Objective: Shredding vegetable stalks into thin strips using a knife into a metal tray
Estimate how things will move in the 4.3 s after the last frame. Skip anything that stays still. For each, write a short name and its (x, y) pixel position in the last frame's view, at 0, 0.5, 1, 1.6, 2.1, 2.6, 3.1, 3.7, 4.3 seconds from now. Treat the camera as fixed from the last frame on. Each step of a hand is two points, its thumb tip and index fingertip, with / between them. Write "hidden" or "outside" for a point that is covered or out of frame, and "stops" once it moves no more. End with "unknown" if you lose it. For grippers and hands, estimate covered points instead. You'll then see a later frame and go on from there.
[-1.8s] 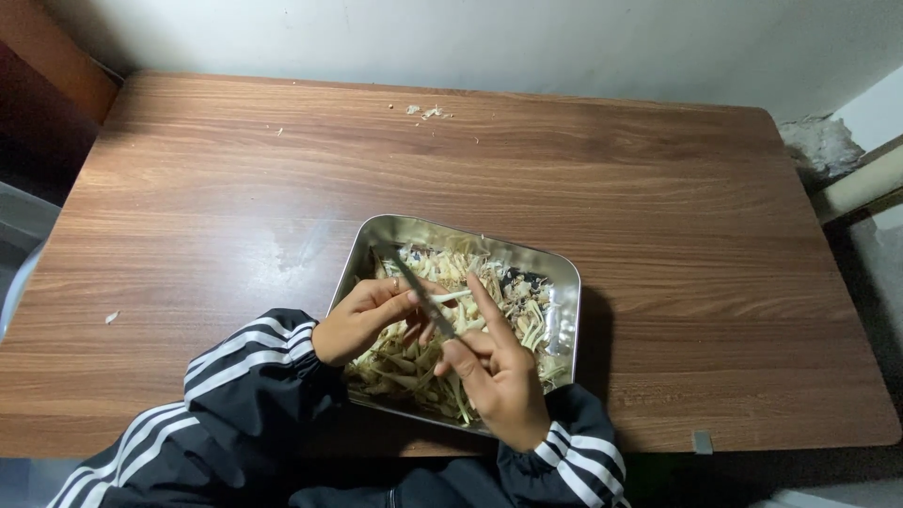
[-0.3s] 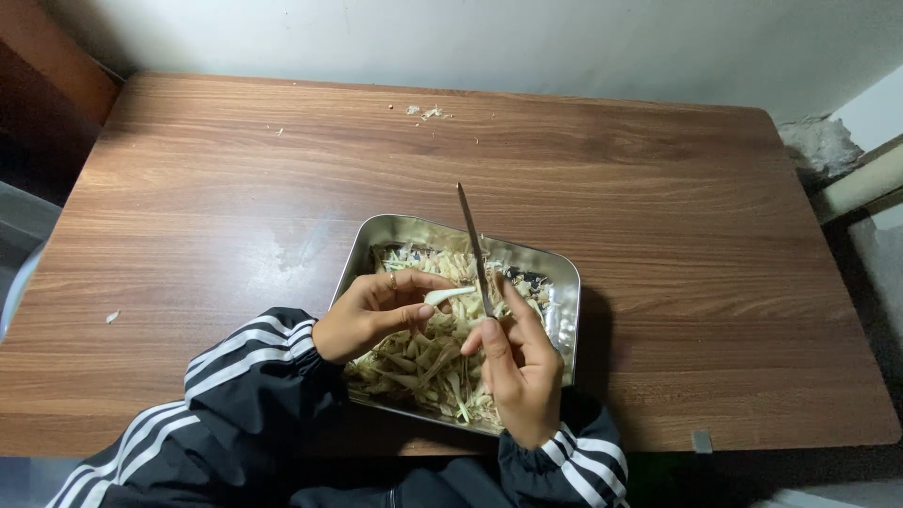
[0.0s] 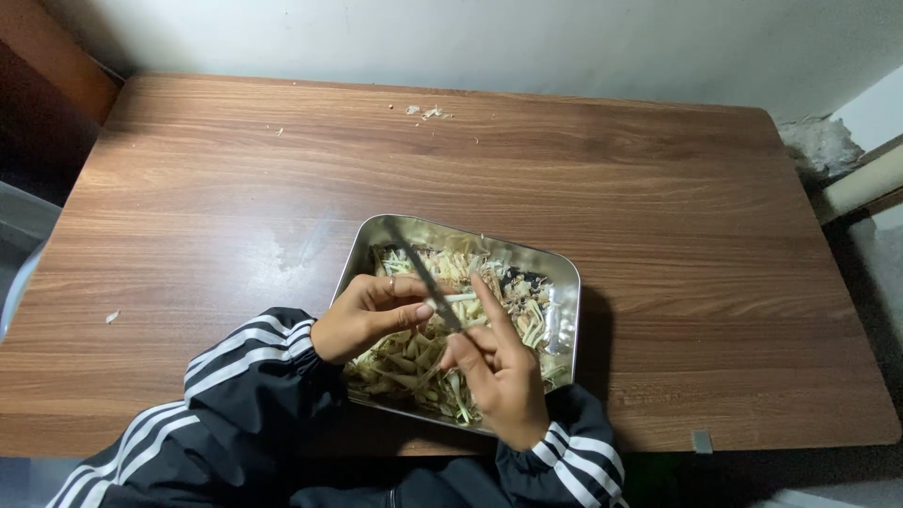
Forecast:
small kitchen knife: (433, 291) (433, 295) (469, 278) (449, 288) (431, 300) (421, 296) (432, 289) (461, 273) (472, 273)
right hand: (454, 337)/(482, 272) (454, 340)/(472, 280) (473, 331)/(484, 279) (467, 337)/(498, 271) (452, 341)/(483, 272) (447, 341)/(469, 277) (450, 333)/(474, 274) (474, 321)/(480, 276) (479, 327)/(488, 279)

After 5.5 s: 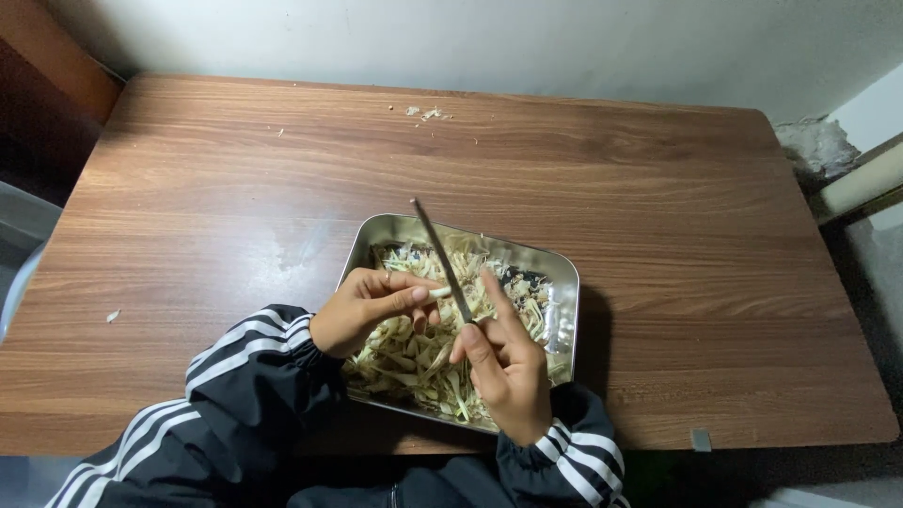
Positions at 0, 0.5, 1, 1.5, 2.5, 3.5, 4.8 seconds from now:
small kitchen knife: (451, 279) (465, 275) (469, 272) (468, 268) (446, 282) (438, 287) (437, 284)
pale vegetable stalk with thick bulb: hidden (366, 306) (366, 306) hidden hidden (425, 306) (426, 315)
right hand: (466, 330)/(487, 269) (475, 332)/(475, 284) (478, 327)/(482, 279) (477, 325)/(480, 278) (459, 334)/(461, 284) (459, 333)/(463, 279) (458, 339)/(456, 290)

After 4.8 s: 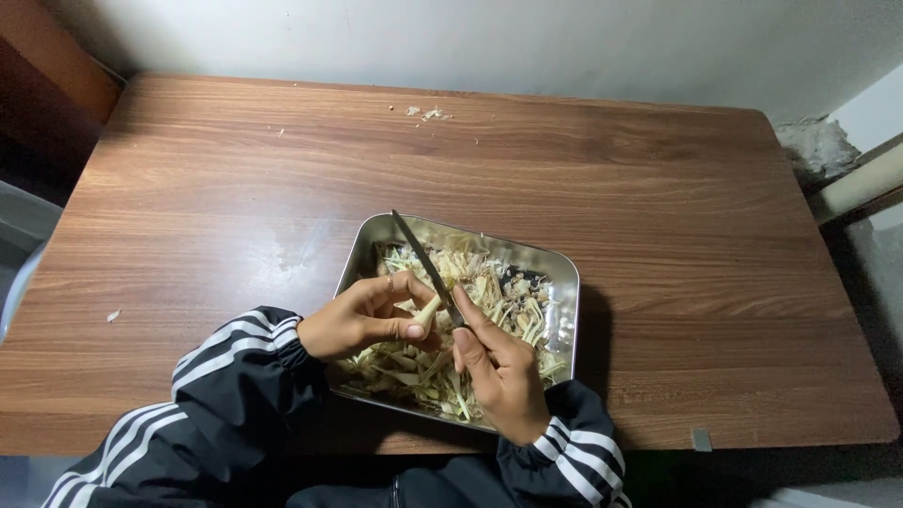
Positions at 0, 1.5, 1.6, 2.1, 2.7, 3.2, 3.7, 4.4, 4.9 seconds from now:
small kitchen knife: (437, 284) (415, 303) (429, 290) (440, 283) (430, 298) (420, 301) (431, 290) (430, 294) (457, 277)
pale vegetable stalk with thick bulb: (426, 315) (426, 311) (425, 314) (428, 310) (426, 308) (419, 304) (417, 307) (421, 300) (421, 297)
left hand: (417, 336)/(434, 308) (412, 336)/(429, 303) (415, 336)/(426, 310) (415, 331)/(438, 307) (413, 327)/(428, 313) (406, 319)/(423, 304) (414, 322)/(431, 308) (411, 314)/(427, 302) (408, 311)/(430, 296)
right hand: (457, 338)/(456, 289) (444, 350)/(443, 299) (454, 343)/(449, 299) (462, 337)/(454, 288) (450, 344)/(453, 293) (441, 343)/(444, 292) (449, 339)/(445, 291) (447, 337)/(466, 274) (468, 326)/(470, 282)

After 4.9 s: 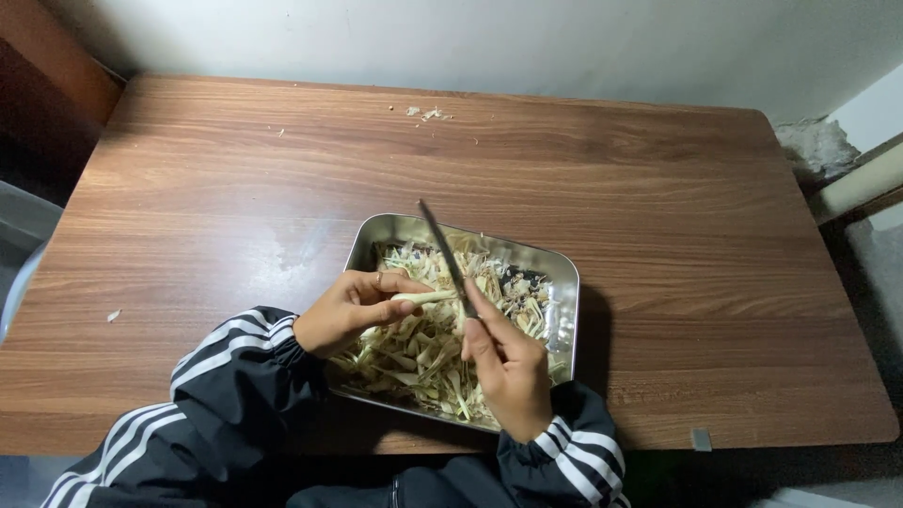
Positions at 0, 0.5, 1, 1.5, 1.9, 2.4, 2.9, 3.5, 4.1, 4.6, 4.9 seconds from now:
small kitchen knife: (456, 277) (426, 291) (423, 294) (414, 298) (419, 298) (422, 296) (423, 293) (431, 289) (424, 290) (421, 293) (424, 298)
left hand: (408, 310)/(429, 295) (405, 294)/(423, 273) (401, 287)/(428, 255) (390, 280)/(413, 274) (391, 278)/(415, 274) (392, 274)/(415, 270) (395, 282)/(415, 279) (399, 284)/(420, 279) (412, 313)/(423, 299) (414, 319)/(429, 294) (413, 314)/(428, 315)
right hand: (467, 326)/(469, 281) (452, 339)/(442, 293) (451, 343)/(441, 294) (448, 350)/(430, 302) (448, 346)/(430, 302) (449, 342)/(432, 300) (450, 338)/(436, 298) (456, 335)/(443, 293) (446, 338)/(475, 268) (443, 340)/(443, 285) (442, 341)/(434, 293)

